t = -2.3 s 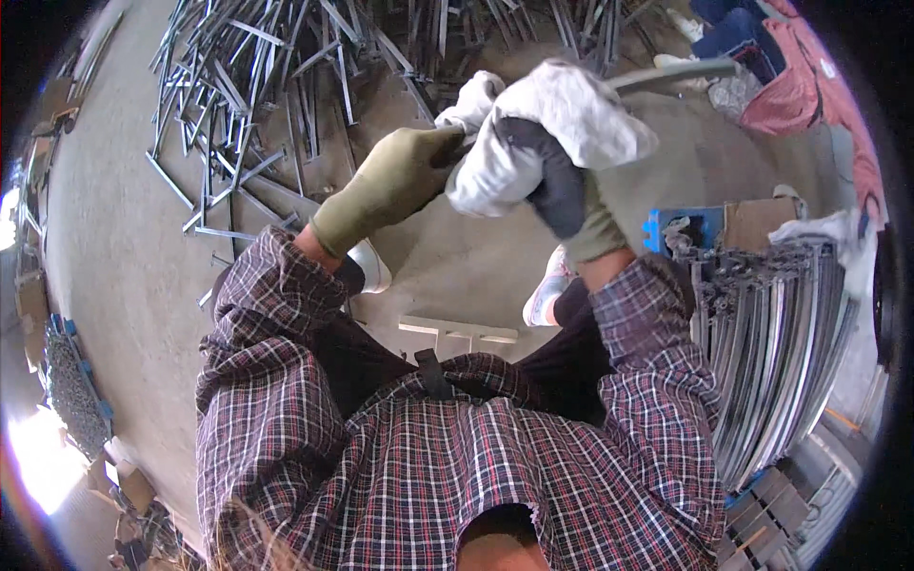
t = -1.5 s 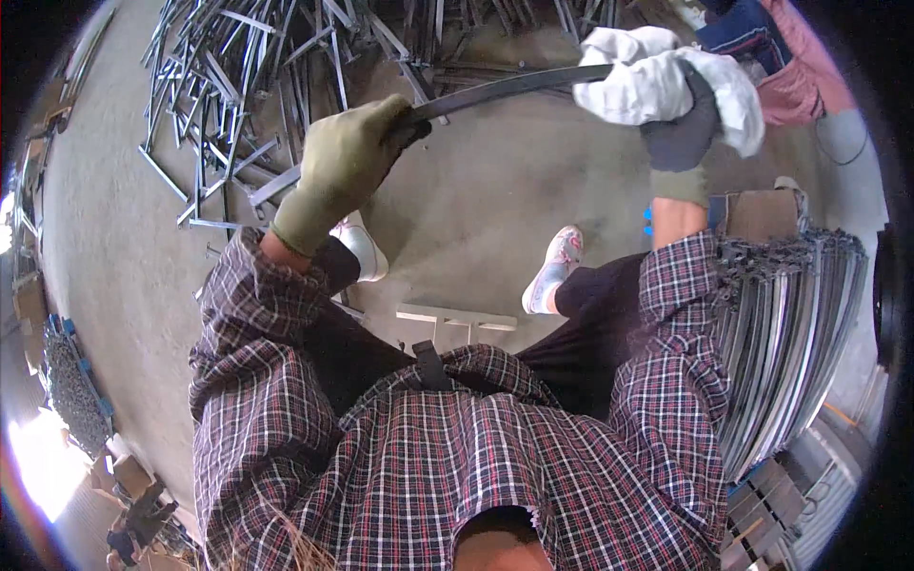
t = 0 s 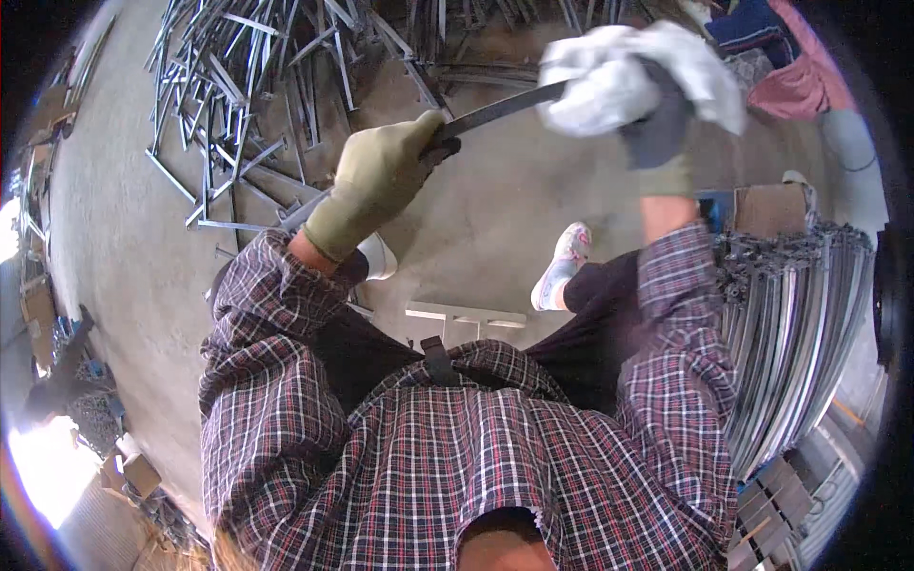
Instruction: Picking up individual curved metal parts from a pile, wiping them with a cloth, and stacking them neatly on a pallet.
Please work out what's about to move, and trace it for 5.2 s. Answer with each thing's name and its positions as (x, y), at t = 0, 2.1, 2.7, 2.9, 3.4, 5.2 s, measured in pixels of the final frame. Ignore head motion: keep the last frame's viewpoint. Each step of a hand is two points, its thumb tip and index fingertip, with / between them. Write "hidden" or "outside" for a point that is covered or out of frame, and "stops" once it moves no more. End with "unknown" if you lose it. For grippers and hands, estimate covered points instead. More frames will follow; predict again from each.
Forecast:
white cloth: (636, 79) (734, 90) (737, 97) (573, 89) (557, 93) (691, 83)
curved metal bar: (493, 111) (509, 95) (506, 89) (489, 106) (478, 108) (508, 84)
left hand: (453, 144)/(439, 131) (418, 139)/(402, 125) (413, 129)/(394, 116) (455, 129)/(448, 111) (452, 128)/(441, 118) (444, 126)/(432, 104)
right hand: (649, 79)/(619, 82) (704, 60)/(697, 62) (724, 80)/(702, 60) (596, 86)/(578, 73) (567, 91)/(561, 65) (708, 85)/(680, 61)

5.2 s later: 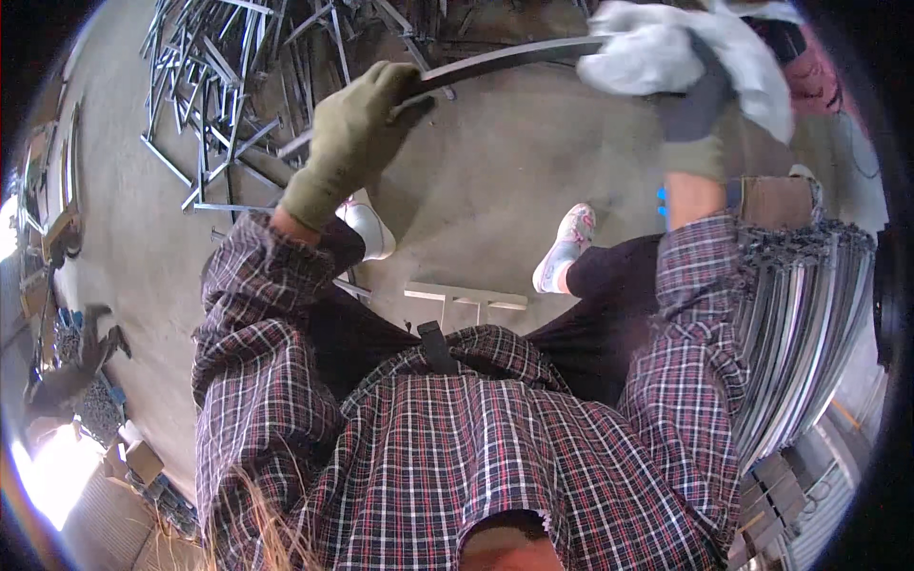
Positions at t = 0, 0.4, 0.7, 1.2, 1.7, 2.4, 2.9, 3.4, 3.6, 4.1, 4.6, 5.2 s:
white cloth: (683, 57) (697, 58) (578, 71) (711, 60) (695, 64) (691, 57) (707, 58) (413, 152) (418, 236) (454, 241) (506, 224) (494, 206)
curved metal bar: (493, 60) (498, 63) (489, 123) (505, 128) (490, 74) (493, 80) (545, 164) (460, 30) (596, 77) (799, 332) (755, 321) (674, 349)
left hand: (428, 105)/(415, 84) (409, 115)/(395, 107) (454, 142)/(457, 158) (433, 169)/(432, 175) (426, 122)/(408, 116) (426, 132)/(400, 128) (457, 216)/(455, 248) (375, 88)/(369, 79) (468, 82)/(465, 76) (775, 252)/(799, 251) (730, 197)/(751, 178) (715, 219)/(742, 215)
right hand: (700, 58)/(671, 35) (689, 39)/(662, 15) (591, 74)/(570, 53) (740, 50)/(730, 52) (714, 35)/(716, 56) (697, 15)/(684, 17) (741, 29)/outside (469, 191)/(459, 180) (462, 248)/(464, 235) (454, 213)/(452, 209) (445, 215)/(446, 191) (414, 210)/(413, 190)

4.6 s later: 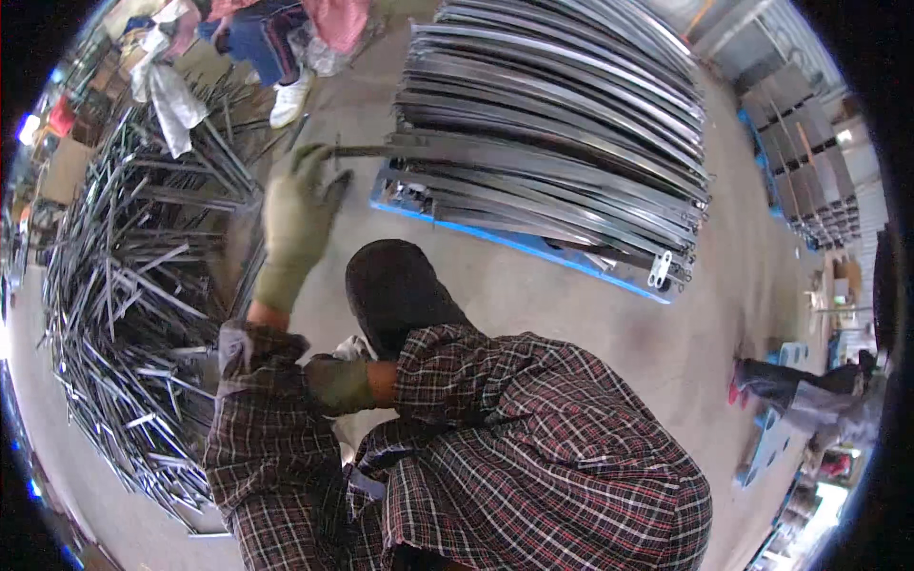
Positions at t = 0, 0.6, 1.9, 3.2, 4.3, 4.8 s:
white cloth: (351, 364) (344, 360) (533, 217) (564, 117) (509, 73) (524, 79)
curved metal bar: (478, 161) (498, 266) (489, 224) (523, 134) hidden hidden
left hand: (339, 178)/(324, 147) (365, 193)/(366, 159) (246, 405)/(258, 394) (271, 404)/(273, 389) (275, 413)/(274, 404) (280, 413)/(277, 405)
right hand: (319, 407)/(302, 398) (314, 420)/(301, 412) (538, 205)/(513, 194) (562, 97)/(542, 101) (506, 78)/(516, 75) (514, 88)/(516, 86)

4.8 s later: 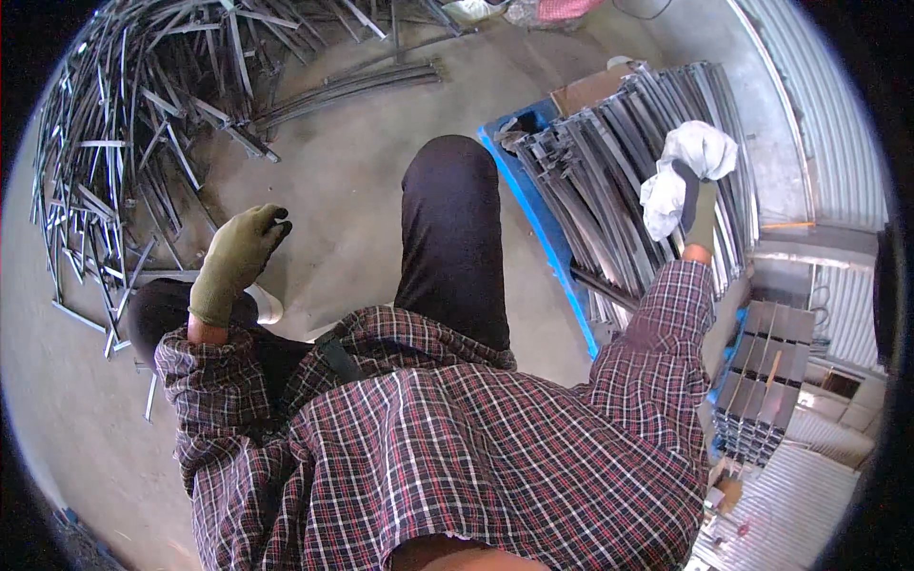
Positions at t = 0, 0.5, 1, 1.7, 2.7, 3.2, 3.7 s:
white cloth: (687, 168) (679, 132) (415, 104) (376, 188) (260, 116) (172, 21) (317, 3)
curved metal bar: hidden hidden (172, 394) (218, 378) (112, 382) (51, 255) (159, 78)
left hand: (284, 224)/(282, 214) (275, 226)/(271, 208) (172, 321)/(169, 310) (252, 361)/(254, 369) (148, 378)/(141, 377) (108, 186)/(104, 171) (180, 113)/(165, 103)
right hand: (679, 167)/(675, 166) (677, 142)/(689, 140) (400, 122)/(419, 93) (399, 187)/(388, 178) (229, 122)/(221, 111) (140, 108)/(121, 83) outside

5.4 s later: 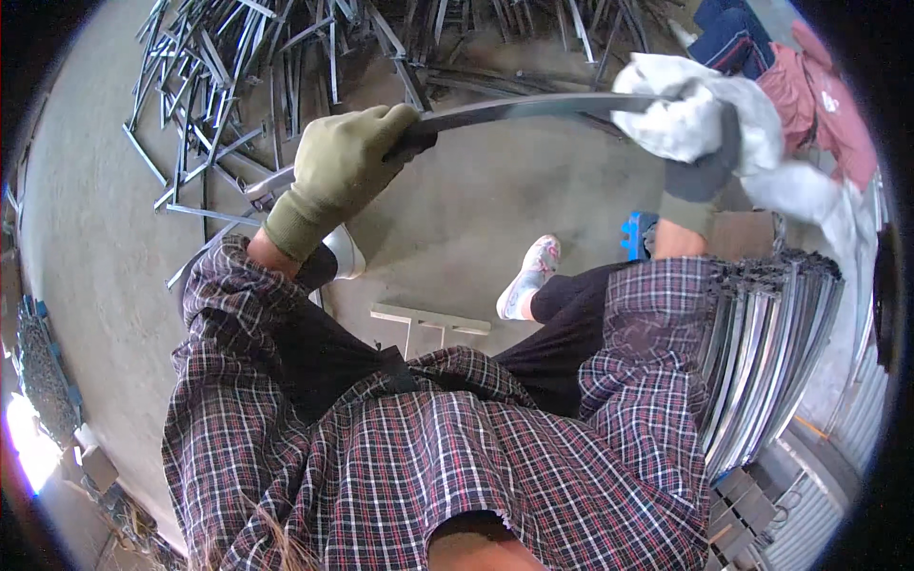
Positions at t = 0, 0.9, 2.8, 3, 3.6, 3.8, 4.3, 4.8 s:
white cloth: (693, 111) (665, 107) (641, 102) (525, 109) (537, 102) (666, 99) (679, 106) (714, 118)
curved metal bar: (493, 110) (464, 95) (487, 130) (472, 131) (471, 148) (488, 145) (480, 115) (505, 145)
left hand: (432, 144)/(424, 123) (399, 122)/(417, 89) (439, 142)/(441, 160) (448, 145)/(450, 161) (449, 151)/(447, 177) (440, 170)/(441, 194) (425, 139)/(422, 114) (438, 165)/(437, 158)
right hand: (732, 128)/(715, 122) (684, 98)/(675, 102) (578, 90)/(563, 101) (532, 113)/(513, 98) (565, 104)/(544, 87) (662, 102)/(629, 91) (648, 106)/(626, 91) (675, 106)/(657, 113)

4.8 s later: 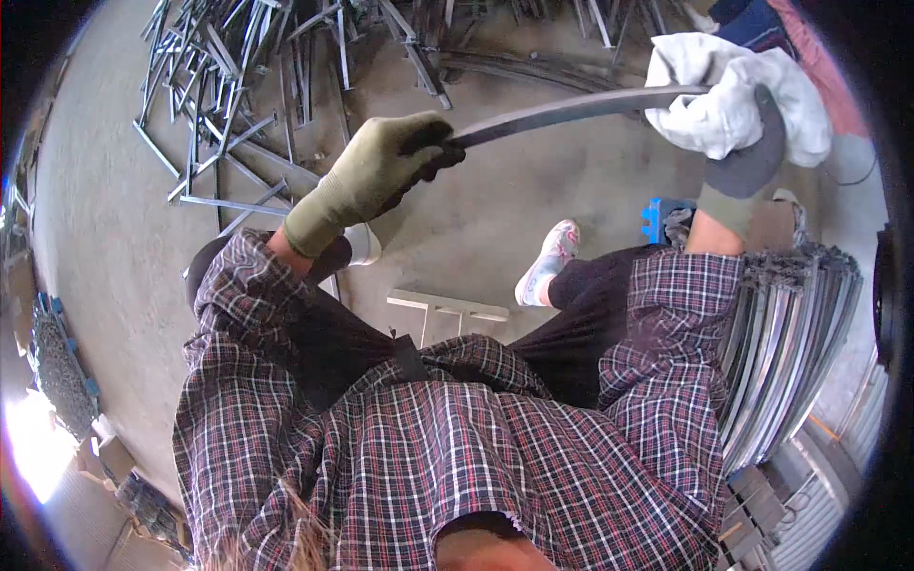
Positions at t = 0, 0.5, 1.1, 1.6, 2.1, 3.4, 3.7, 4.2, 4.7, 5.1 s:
white cloth: (731, 97) (527, 77) (498, 153) (593, 68) (663, 89) (666, 74) (564, 75) (556, 84) (551, 83) (670, 82)
curved metal bar: (514, 123) (543, 120) (436, 155) (439, 52) (487, 125) (499, 126) (493, 121) (489, 119) (486, 120) (517, 115)
left hand: (445, 146)/(444, 138) (468, 162)/(473, 144) (414, 163)/(411, 153) (410, 92)/(399, 86) (449, 150)/(436, 138) (474, 155)/(456, 143) (484, 147)/(477, 133) (485, 144)/(487, 142) (493, 142)/(486, 130) (495, 138)/(486, 113)
right hand: (690, 83)/(672, 90) (507, 111)/(513, 80) (488, 149)/(462, 132) (618, 55)/(600, 39) (666, 59)/(661, 80) (661, 41)/(649, 52) (568, 64)/(539, 51) (537, 84)/(524, 62) (552, 95)/(531, 75) (682, 68)/(657, 57)

